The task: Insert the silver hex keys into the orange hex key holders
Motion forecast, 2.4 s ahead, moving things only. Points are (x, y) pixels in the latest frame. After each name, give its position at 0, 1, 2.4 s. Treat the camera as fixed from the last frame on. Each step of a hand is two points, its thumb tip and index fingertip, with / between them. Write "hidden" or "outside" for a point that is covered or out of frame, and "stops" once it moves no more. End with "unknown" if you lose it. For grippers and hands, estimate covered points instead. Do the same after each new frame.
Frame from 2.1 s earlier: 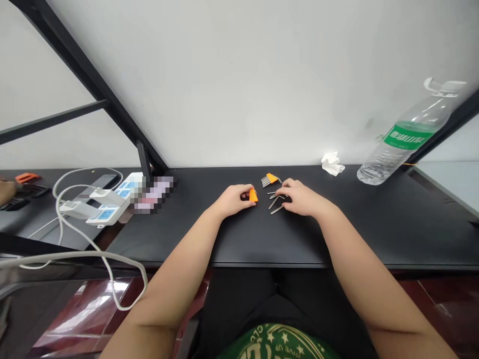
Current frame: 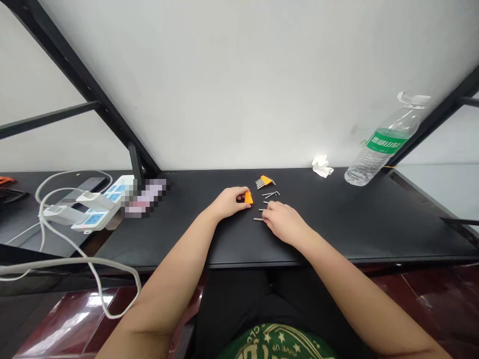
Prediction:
right hand: (269, 219)/(270, 223) (284, 198)/(280, 199) (271, 201)/(266, 203)

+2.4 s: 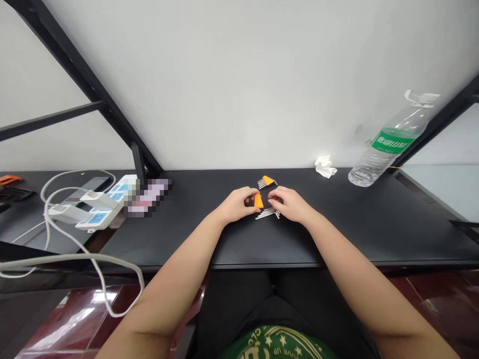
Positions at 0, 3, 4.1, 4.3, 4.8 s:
orange hex key holder: (258, 201) (244, 198) (244, 198) (244, 198) (242, 191)
large silver hex key: (264, 215) (264, 215) (264, 215) (264, 215) (266, 201)
left hand: (260, 210)/(260, 197) (193, 303)/(197, 284) unknown
right hand: (272, 201)/(268, 203) (177, 216)/(174, 198) (275, 209)/(272, 203) (274, 204)/(272, 198) (269, 202)/(268, 202)

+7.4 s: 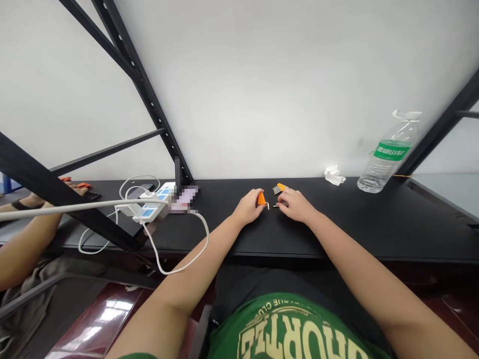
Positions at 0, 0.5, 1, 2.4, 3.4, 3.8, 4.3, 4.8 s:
large silver hex key: (267, 205) (264, 203) (266, 203) (273, 206) (273, 207) (274, 209) (275, 208) (278, 212)

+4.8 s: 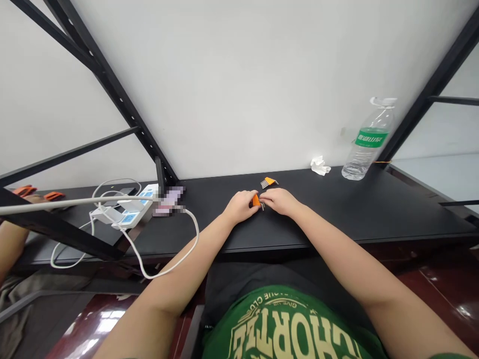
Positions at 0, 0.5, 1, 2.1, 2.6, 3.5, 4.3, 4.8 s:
right hand: (262, 199)/(261, 203) (260, 196)/(260, 200) (258, 193)/(264, 202) (264, 201)/(262, 201) (261, 198)/(257, 199) (276, 199)/(278, 200) (277, 207)/(276, 206) (276, 204)/(277, 204)

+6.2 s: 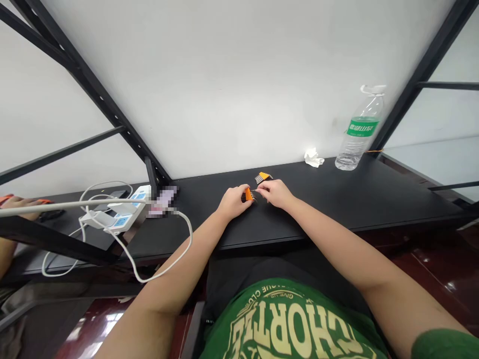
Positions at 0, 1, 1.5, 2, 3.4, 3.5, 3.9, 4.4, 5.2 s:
orange hex key holder: (248, 193) (251, 196) (251, 198) (249, 194) (250, 196) (250, 196) (250, 196) (256, 199) (254, 196)
small silver hex key: hidden hidden (276, 194) (270, 192) (257, 190) (257, 190) (256, 192) stops
right hand: (258, 190)/(258, 194) (272, 193)/(273, 193) (282, 189)/(280, 188) (276, 199)/(276, 198) (262, 188)/(259, 192) (262, 188)/(258, 192) (260, 189)/(255, 194) (255, 194)/(253, 194) (255, 192)/(260, 193)

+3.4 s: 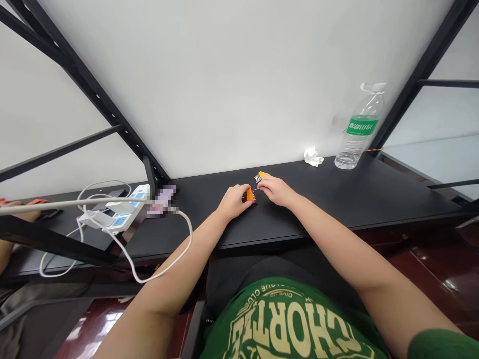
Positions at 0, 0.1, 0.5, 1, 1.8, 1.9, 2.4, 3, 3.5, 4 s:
thin silver hex key: hidden hidden hidden hidden hidden hidden (269, 187) (258, 188) stops
right hand: (261, 187)/(258, 191) (262, 187)/(258, 191) (259, 189)/(255, 193) (254, 193)/(252, 193) (255, 191)/(259, 192) (254, 192)/(259, 193) (271, 189)/(274, 187) (264, 193)/(263, 194) (264, 191)/(264, 195) (260, 190)/(258, 194)

